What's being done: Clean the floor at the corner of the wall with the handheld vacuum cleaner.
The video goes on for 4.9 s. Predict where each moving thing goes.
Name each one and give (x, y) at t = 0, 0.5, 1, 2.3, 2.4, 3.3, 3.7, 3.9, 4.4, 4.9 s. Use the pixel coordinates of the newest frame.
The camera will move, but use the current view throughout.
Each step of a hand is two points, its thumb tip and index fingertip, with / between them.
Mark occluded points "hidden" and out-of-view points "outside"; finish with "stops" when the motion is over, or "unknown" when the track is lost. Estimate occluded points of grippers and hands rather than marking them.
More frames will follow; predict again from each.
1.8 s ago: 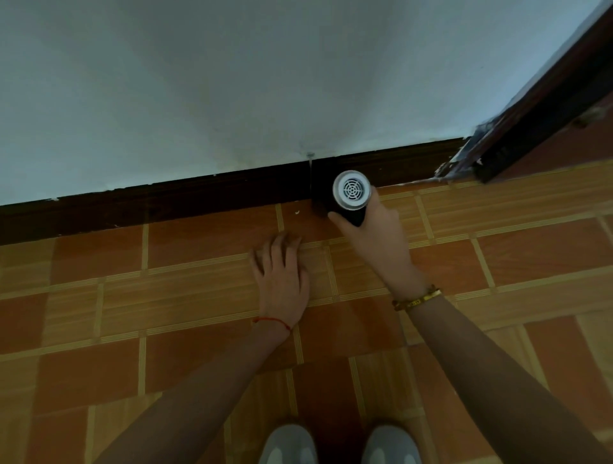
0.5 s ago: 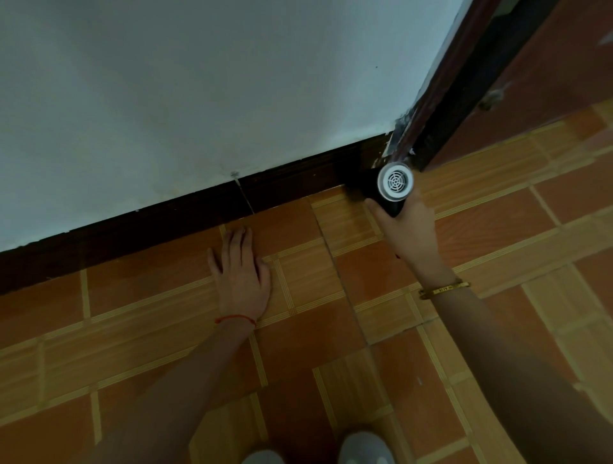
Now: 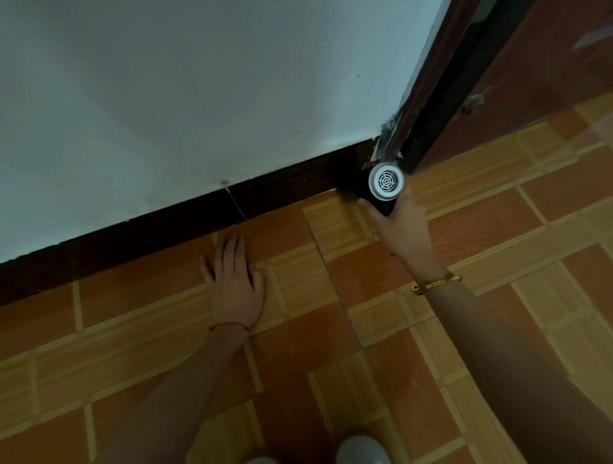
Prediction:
black handheld vacuum cleaner: (381, 187) (399, 182) (391, 184) (298, 218) (325, 210) (329, 209) (352, 202) (299, 221) (258, 235) (210, 252)
left hand: (251, 265)/(239, 239) (251, 265)/(239, 239) (251, 266)/(240, 238) (229, 335)/(221, 301) (228, 336)/(221, 301) (229, 337)/(221, 301) (230, 337)/(222, 301) (230, 337)/(221, 301) (219, 341)/(207, 307) (163, 360)/(146, 330)
right hand: (361, 199)/(393, 175) (376, 193)/(405, 176) (370, 197)/(400, 173) (281, 236)/(306, 202) (304, 225)/(334, 194) (314, 224)/(339, 195) (332, 215)/(366, 186) (284, 237)/(308, 206) (244, 251)/(266, 219) (195, 272)/(217, 231)

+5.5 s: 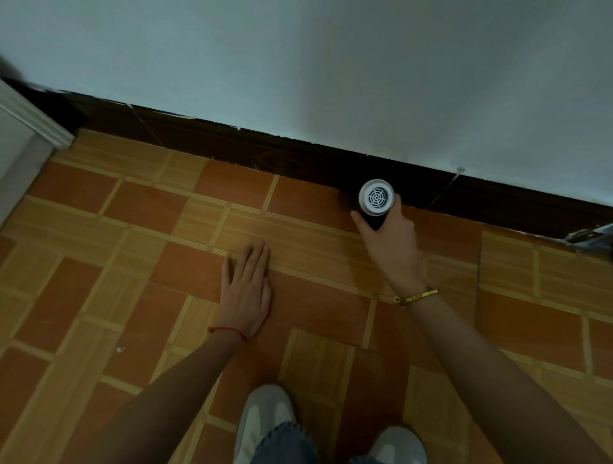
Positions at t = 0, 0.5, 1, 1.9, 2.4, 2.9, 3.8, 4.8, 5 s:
black handheld vacuum cleaner: (372, 203) (334, 190) (263, 165) (234, 158) (301, 177) (381, 201) (494, 237) (503, 241) (546, 249)
left hand: (267, 277)/(264, 248) (265, 277)/(263, 248) (264, 277)/(263, 249) (263, 278)/(262, 249) (265, 281)/(263, 250) (265, 283)/(263, 251) (341, 275)/(340, 246) stops
right hand: (353, 210)/(385, 190) (317, 199)/(346, 173) (249, 178)/(270, 152) (221, 172)/(243, 147) (286, 190)/(309, 166) (361, 213)/(387, 190) (470, 245)/(504, 237) (478, 250)/(508, 241) (517, 251)/(558, 252)

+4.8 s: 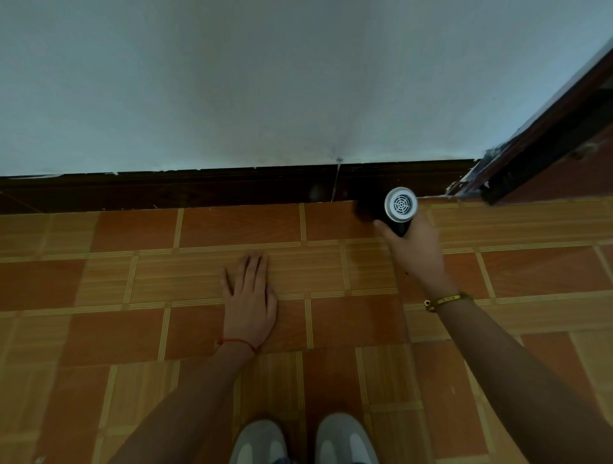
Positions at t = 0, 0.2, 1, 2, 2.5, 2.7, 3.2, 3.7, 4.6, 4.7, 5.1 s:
black handheld vacuum cleaner: (394, 209) (427, 205) (388, 208) (345, 208) (262, 208) (263, 206) (248, 205) (220, 207) (328, 205) (342, 206) (379, 217)
left hand: (269, 286)/(262, 257) (269, 286)/(262, 257) (269, 286)/(262, 257) (266, 285)/(261, 258) (201, 294)/(190, 269) (194, 299)/(181, 273) (193, 297)/(181, 271) (194, 297)/(181, 271) (197, 300)/(183, 274) (196, 299)/(183, 275) (210, 297)/(203, 278)
right hand: (377, 223)/(399, 208) (406, 215)/(437, 205) (371, 218)/(402, 203) (328, 221)/(353, 201) (247, 221)/(272, 194) (247, 221)/(269, 193) (233, 219)/(255, 192) (207, 218)/(230, 190) (312, 219)/(335, 198) (324, 220)/(347, 202) (364, 218)/(372, 231)

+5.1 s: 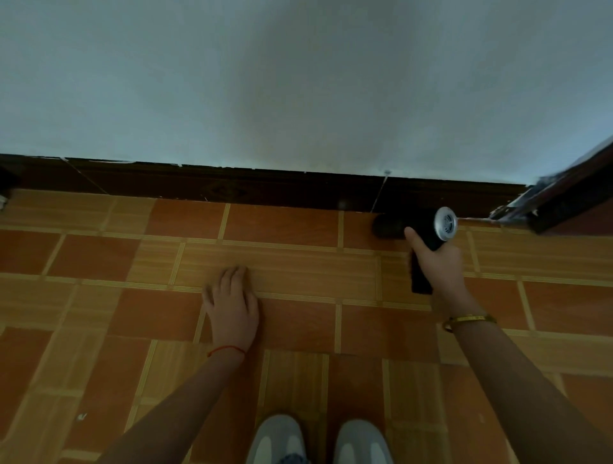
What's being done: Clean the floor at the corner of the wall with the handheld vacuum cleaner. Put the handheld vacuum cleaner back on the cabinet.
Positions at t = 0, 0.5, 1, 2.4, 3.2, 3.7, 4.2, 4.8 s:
black handheld vacuum cleaner: (421, 232) (376, 256) (363, 263) hidden hidden hidden hidden hidden
left hand: (247, 290)/(242, 271) (295, 255)/(310, 253) (291, 269)/(304, 270) unknown
right hand: (406, 232)/(413, 246) (372, 254)/(362, 276) (359, 261)/(348, 282) unknown

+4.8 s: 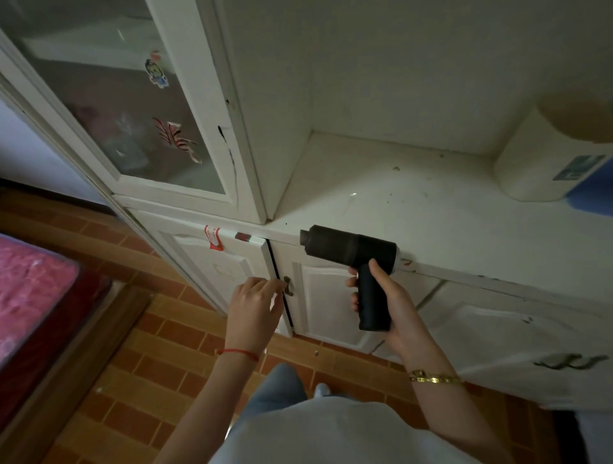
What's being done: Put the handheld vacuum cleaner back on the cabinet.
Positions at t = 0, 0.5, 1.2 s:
black handheld vacuum cleaner: (362, 256) (353, 197) (343, 136)
left hand: (278, 301)/(284, 292) (294, 234)/(301, 225) (312, 213)/(317, 202)
right hand: (366, 262)/(346, 271) (353, 201)/(340, 209) (342, 133)/(337, 149)

